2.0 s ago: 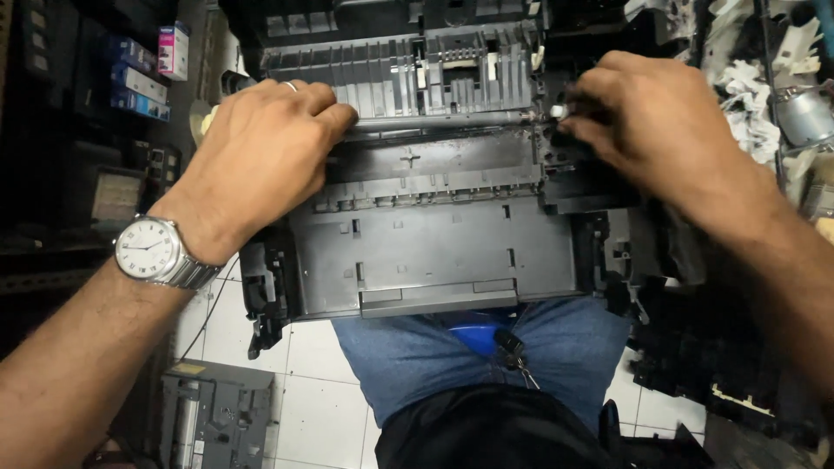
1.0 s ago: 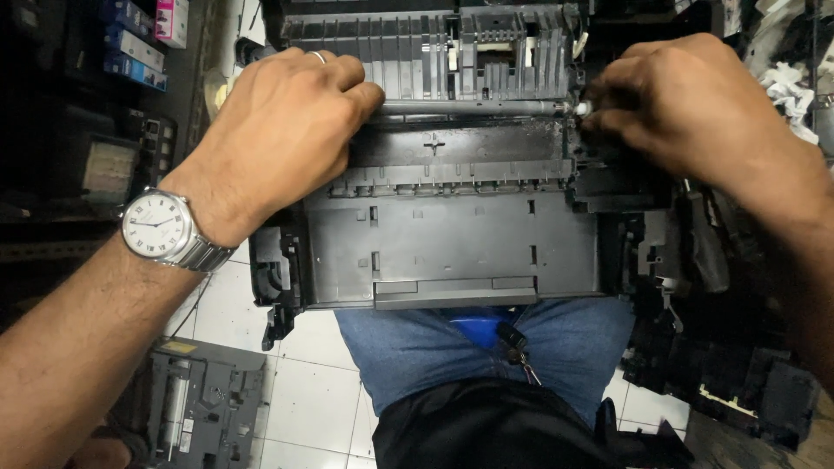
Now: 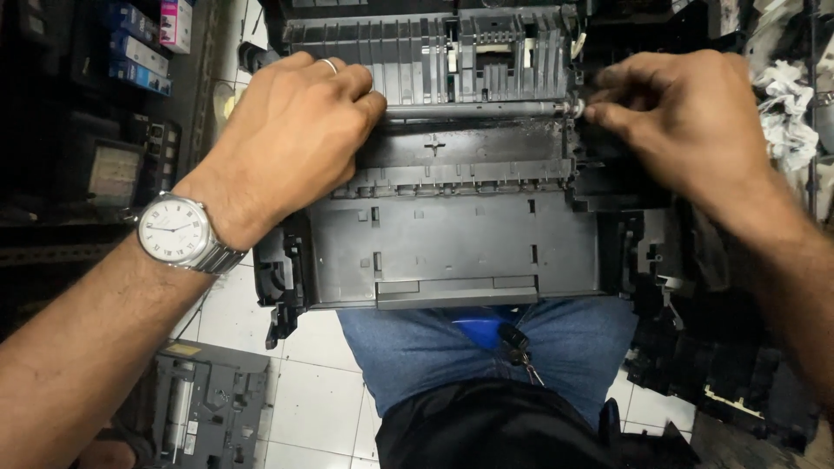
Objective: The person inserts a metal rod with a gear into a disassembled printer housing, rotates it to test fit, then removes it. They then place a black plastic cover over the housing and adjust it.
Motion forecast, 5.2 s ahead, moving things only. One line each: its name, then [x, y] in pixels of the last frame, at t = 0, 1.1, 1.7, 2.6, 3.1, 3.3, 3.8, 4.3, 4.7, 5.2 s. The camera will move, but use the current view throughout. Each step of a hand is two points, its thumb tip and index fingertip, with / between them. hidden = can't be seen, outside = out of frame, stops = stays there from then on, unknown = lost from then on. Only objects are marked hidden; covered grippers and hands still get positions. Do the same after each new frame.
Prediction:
left hand: [337, 122]/[350, 121] [348, 120]/[351, 121] [356, 127]/[350, 140] [357, 113]/[352, 124] [338, 120]/[345, 124] [340, 114]/[347, 117] [331, 115]/[328, 122] [333, 116]/[344, 124] [327, 110]/[346, 117] [327, 111]/[346, 124]
right hand: [588, 117]/[593, 88] [609, 104]/[599, 79] [591, 124]/[597, 62] [584, 121]/[588, 98] [581, 122]/[585, 99] [579, 122]/[588, 101] [574, 124]/[583, 104] [579, 119]/[583, 99] stops

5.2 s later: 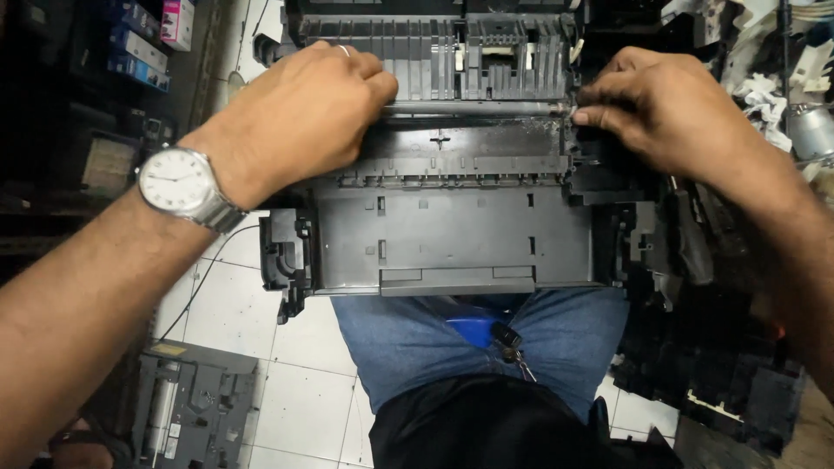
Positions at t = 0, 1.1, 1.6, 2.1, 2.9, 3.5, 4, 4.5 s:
grey metal roller rod with cream gear: [409, 109] [409, 107] [410, 109] [413, 110] [435, 103] stops
left hand: [341, 100]/[359, 113] [349, 101]/[370, 103] [381, 104]/[380, 105] [359, 95]/[373, 105] [219, 30]/[189, 10] [276, 102]/[248, 98] [265, 75]/[246, 117] [156, 235]/[114, 216]
right hand: [580, 122]/[582, 98] [601, 100]/[587, 118] [589, 105]/[576, 123] [594, 104]/[577, 122] [578, 104]/[594, 120] [590, 96]/[604, 112] [606, 95]/[610, 95] [816, 271]/[792, 290]

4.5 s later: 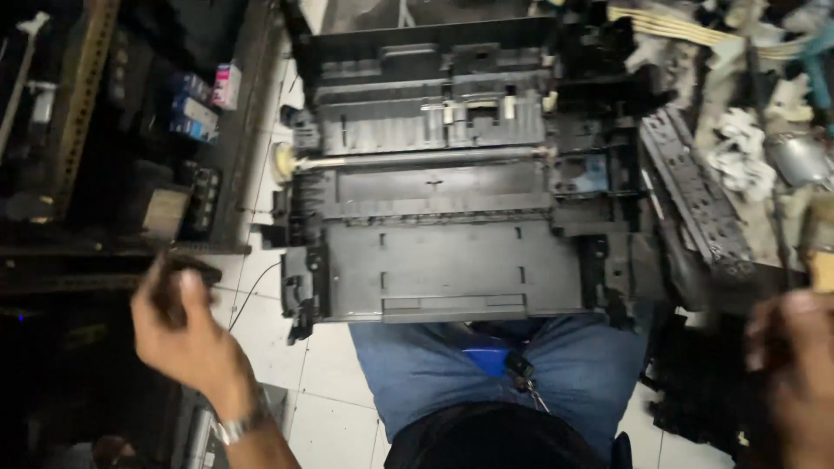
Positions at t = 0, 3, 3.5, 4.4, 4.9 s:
thin black roller shaft: [769, 163] hidden hidden [413, 224] [413, 221]
left hand: [189, 274]/[159, 260] [357, 363]/[360, 372] [358, 364]/[359, 368] [219, 313]/[239, 302] [251, 250]/[267, 237]

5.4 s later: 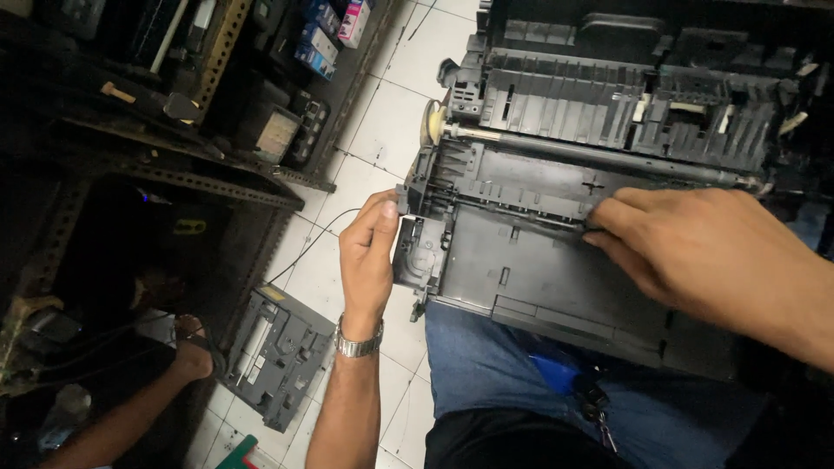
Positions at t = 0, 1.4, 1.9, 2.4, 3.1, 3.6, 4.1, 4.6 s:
thin black roller shaft: [560, 219] [577, 222] [573, 223] [573, 225] [576, 223] [574, 233] [578, 224] [578, 224]
left hand: [392, 205]/[412, 205] [417, 190]/[412, 206] [493, 357]/[495, 341] [689, 318]/[700, 258] [648, 334]/[609, 244] [593, 315]/[547, 242] [607, 301]/[565, 231] [608, 314]/[563, 235]
right hand: [596, 243]/[622, 239] [803, 285]/[832, 280] [755, 277]/[790, 280] [732, 266]/[761, 275] [712, 253]/[781, 279] [732, 259]/[788, 279] [715, 392]/[758, 369] [583, 361]/[642, 287]

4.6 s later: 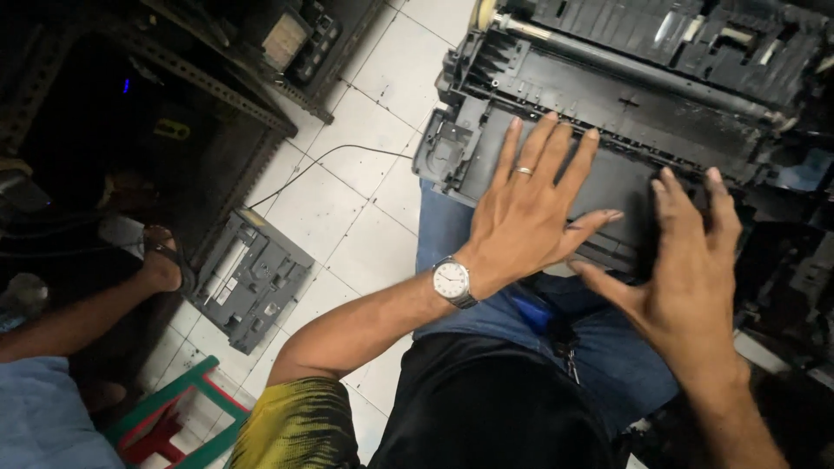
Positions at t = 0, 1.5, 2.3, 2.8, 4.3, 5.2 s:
grey metal roller rod with cream gear: [636, 69] [636, 69] [636, 69] [636, 69] [623, 67] [620, 64]
left hand: [619, 217]/[594, 132] [594, 263]/[600, 182] [588, 258]/[603, 184] [575, 260]/[585, 134] [489, 6]/outside [476, 14]/outside
right hand: [582, 265]/[661, 186] [590, 260]/[669, 209] [590, 261]/[658, 220] [589, 263]/[648, 234] [553, 268]/[549, 274] [543, 271]/[537, 274]

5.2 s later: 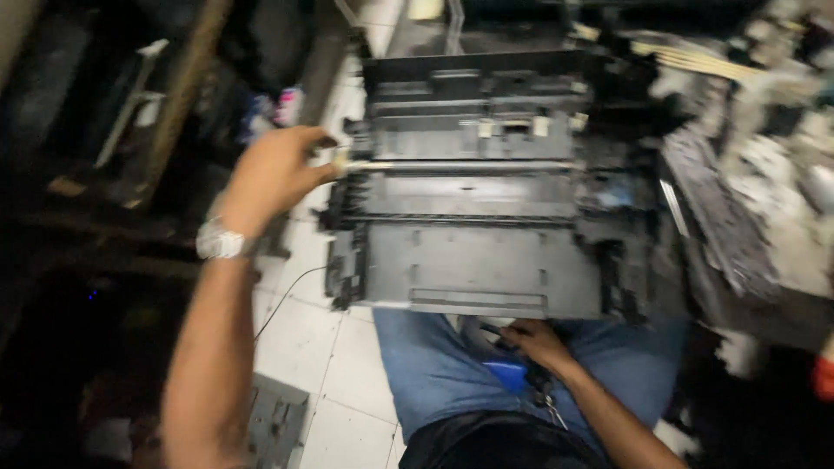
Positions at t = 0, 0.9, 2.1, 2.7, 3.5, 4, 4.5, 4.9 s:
grey metal roller rod with cream gear: [459, 165] [463, 166] [456, 166] [455, 164] [450, 164] [460, 156] [464, 148] [465, 149]
thin black roller shaft: [461, 219] [461, 219] [461, 219] [461, 219] [458, 224] [478, 228] [486, 223] [490, 226]
left hand: [337, 172]/[329, 150] [360, 162]/[349, 161] [355, 164]/[333, 159] [260, 170]/[257, 165] [298, 302]/[324, 295] [306, 333]/[319, 352] [317, 332]/[328, 345] [320, 332]/[332, 351]
right hand: [503, 331]/[500, 336] [504, 330]/[513, 330] [501, 333]/[505, 341] [526, 355]/[522, 351] [685, 301]/[699, 295] [724, 305]/[736, 300] [729, 302]/[733, 297] [735, 300]/[740, 295]

